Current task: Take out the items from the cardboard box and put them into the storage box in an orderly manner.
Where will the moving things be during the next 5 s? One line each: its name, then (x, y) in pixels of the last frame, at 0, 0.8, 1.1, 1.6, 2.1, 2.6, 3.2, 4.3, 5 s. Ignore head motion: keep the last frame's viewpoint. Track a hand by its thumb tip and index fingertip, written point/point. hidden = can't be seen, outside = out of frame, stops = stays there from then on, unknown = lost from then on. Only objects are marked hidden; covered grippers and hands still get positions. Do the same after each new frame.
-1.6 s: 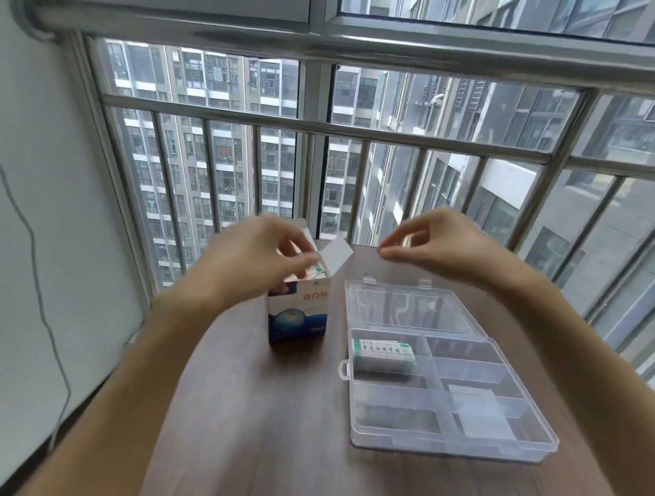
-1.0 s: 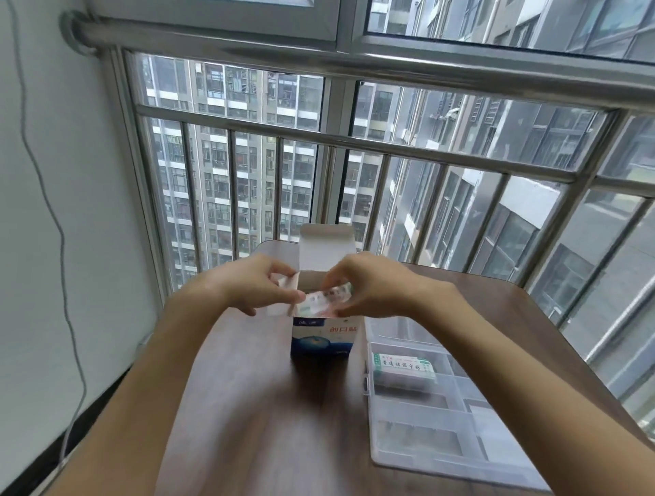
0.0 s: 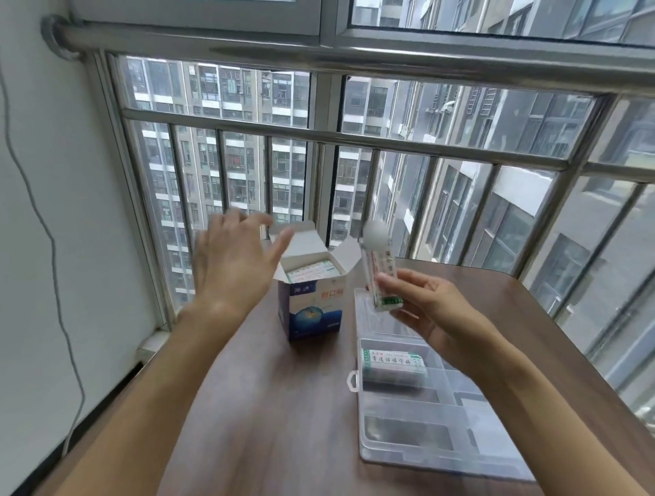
bunch of green and white bandages: (382, 276) (408, 292) (413, 289) (432, 285) (416, 289) (413, 295) (397, 302) (395, 388) (401, 399)
left hand: (294, 227)/(273, 217) (397, 284)/(406, 290) (393, 284)/(398, 279) (381, 259)/(378, 244) (418, 312)/(427, 304) (405, 273)/(398, 286) (380, 300)/(403, 307) (400, 379)/(390, 386) (396, 402)/(381, 384)
right hand: (384, 282)/(370, 278) (409, 291)/(404, 288) (422, 296)/(408, 281) (424, 292)/(423, 284) (424, 289)/(394, 289) (414, 295)/(394, 287) (398, 298)/(391, 281) (410, 386)/(396, 384) (431, 387)/(441, 392)

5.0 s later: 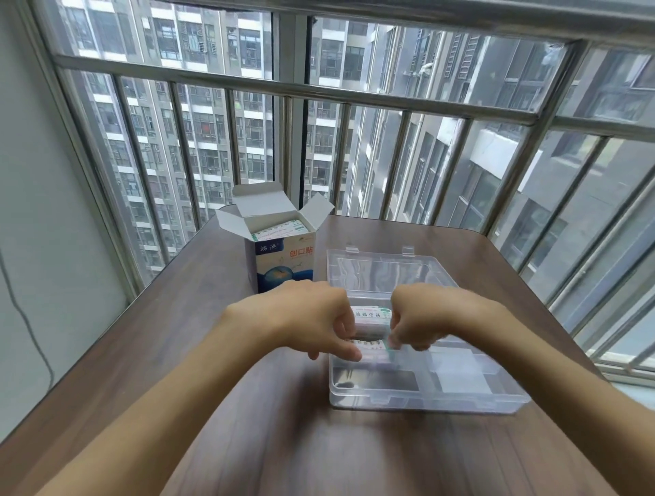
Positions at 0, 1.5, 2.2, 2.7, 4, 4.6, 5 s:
blue and white cardboard bandage box: (281, 256) (281, 256) (281, 256) (281, 256) (277, 256) (279, 232) (279, 232)
bunch of green and white bandages: hidden hidden hidden hidden (308, 219) (363, 262) (355, 258)
left hand: (365, 353)/(352, 338) (355, 304)/(360, 298) (351, 298)/(358, 307) (270, 195)/(280, 191) (250, 212)/(246, 203) (362, 255)/(368, 251) (368, 245)/(365, 245)
right hand: (399, 337)/(409, 341) (373, 301)/(367, 298) (388, 313)/(405, 319) (316, 211)/(304, 204) (310, 225)/(304, 202) (368, 260)/(363, 260) (374, 254)/(366, 255)

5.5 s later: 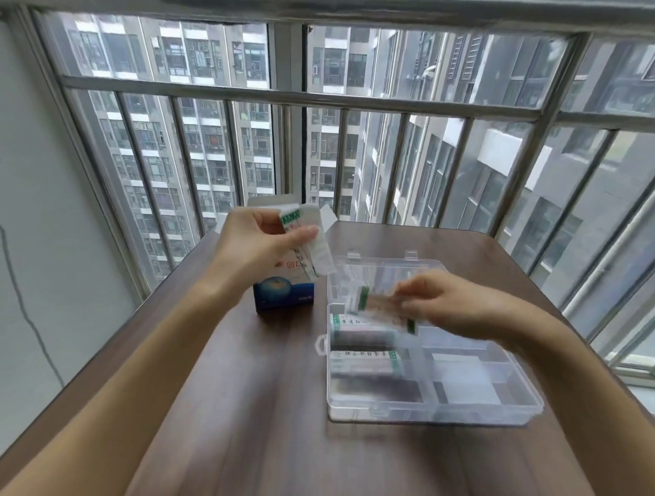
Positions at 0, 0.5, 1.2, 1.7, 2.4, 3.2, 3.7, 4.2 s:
bunch of green and white bandages: (309, 240) (319, 254) (341, 269) (349, 261) (372, 280) (364, 345) (359, 351) (364, 356)
green and white wrapped bandage: (385, 310) (354, 349) (366, 359) (366, 359) (366, 359) hidden hidden hidden
left hand: (317, 227)/(313, 224) (330, 239)/(326, 238) (352, 253)/(347, 254) (349, 245)/(352, 251) (356, 260)/(370, 264) (327, 305)/(333, 305) (347, 333)/(358, 344) (358, 345)/(360, 351)
right hand: (394, 304)/(377, 315) (364, 340)/(354, 342) (356, 266)/(354, 262) (368, 255)/(371, 257) (368, 285)/(364, 271) (372, 338)/(354, 330) (355, 343)/(350, 335) (364, 353)/(356, 347)

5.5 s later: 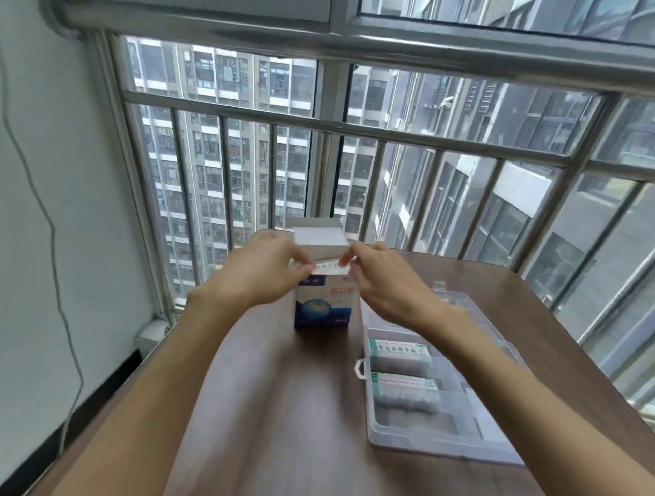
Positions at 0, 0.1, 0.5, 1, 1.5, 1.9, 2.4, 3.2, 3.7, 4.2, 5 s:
bunch of green and white bandages: hidden hidden hidden (329, 274) (330, 254) (332, 250) (357, 223) (408, 282) (412, 325) (424, 325) (433, 326)
left hand: (314, 262)/(317, 261) (314, 264)/(324, 265) (312, 276)/(321, 259) (301, 264)/(314, 245) (289, 250)/(300, 223) (288, 253)/(308, 226) (319, 220)/(336, 239) (401, 294)/(430, 287) (425, 322)/(419, 335) (426, 320)/(422, 324) (426, 317)/(434, 313)
right hand: (347, 261)/(339, 258) (344, 262)/(339, 254) (344, 286)/(335, 284) (337, 278)/(335, 271) (342, 265)/(341, 262) (343, 255)/(342, 252) (363, 236)/(356, 247) (436, 304)/(428, 297) (427, 317)/(427, 311) (440, 324)/(437, 322) (440, 324)/(435, 308)

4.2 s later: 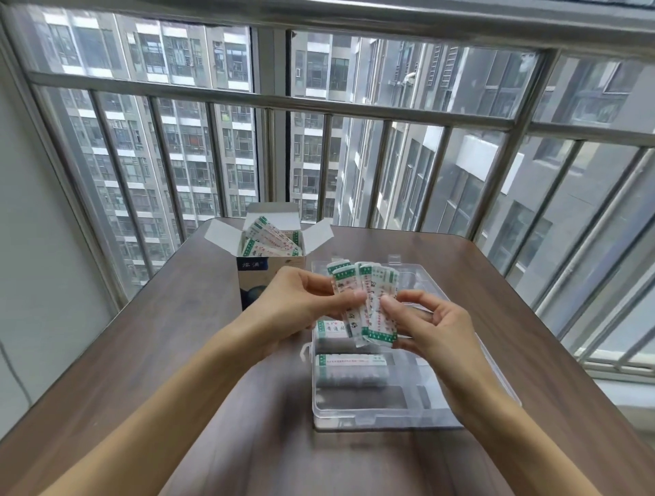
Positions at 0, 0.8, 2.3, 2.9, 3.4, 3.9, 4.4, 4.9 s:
blue and white cardboard bandage box: (266, 269) (266, 269) (266, 269) (266, 269) (266, 269) (266, 269) (266, 281) (265, 283)
bunch of green and white bandages: (366, 301) (373, 300) (355, 365) (356, 364) (354, 362) (358, 364) (353, 364) (353, 364)
bunch of green and white bandages: (272, 236) (272, 236) (272, 236) (272, 236) (272, 236) (272, 236) (257, 234) (262, 238)
left hand: (365, 296)/(364, 299) (364, 292)/(373, 287) (353, 384)/(339, 360) (350, 379)/(340, 352) (352, 377)/(341, 354) (349, 377)/(337, 349) (239, 235)/(245, 222) (237, 242)/(251, 236)
right hand: (380, 298)/(379, 296) (380, 298)/(374, 282) (356, 352)/(365, 349) (390, 357)/(405, 366) (362, 358)/(358, 349) (360, 345)/(361, 342) (267, 234)/(257, 230) (259, 230)/(270, 221)

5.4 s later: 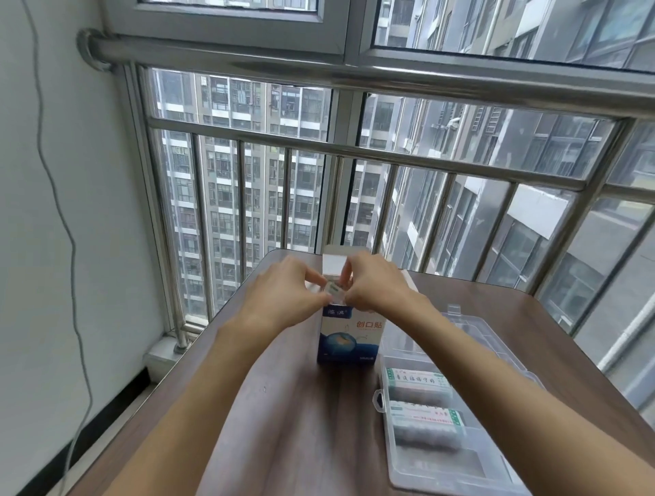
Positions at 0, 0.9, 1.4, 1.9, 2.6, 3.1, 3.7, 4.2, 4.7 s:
blue and white cardboard bandage box: (349, 330) (386, 317) (386, 317) (386, 317) (386, 317) (386, 317) (386, 317) (356, 330) (353, 331)
bunch of green and white bandages: (336, 291) (436, 370) (428, 396) (415, 410) (429, 416) stops
green and white wrapped bandage: hidden (355, 287) (355, 287) (355, 287) (355, 287) (355, 287) (355, 287) (351, 274) (349, 295)
left hand: (336, 292)/(331, 278) (417, 347)/(414, 343) (404, 386)/(414, 379) (409, 398)/(415, 402) (412, 404)/(410, 403) (413, 408)/(415, 408) (358, 276)/(356, 267) (331, 298)/(326, 255) (339, 287)/(336, 276)
right hand: (345, 295)/(342, 286) (430, 374)/(423, 359) (432, 402)/(425, 382) (413, 407)/(412, 400) (444, 412)/(469, 428) (434, 409)/(425, 402) (375, 267)/(368, 260) (357, 275)/(357, 272) (351, 295)/(368, 298)

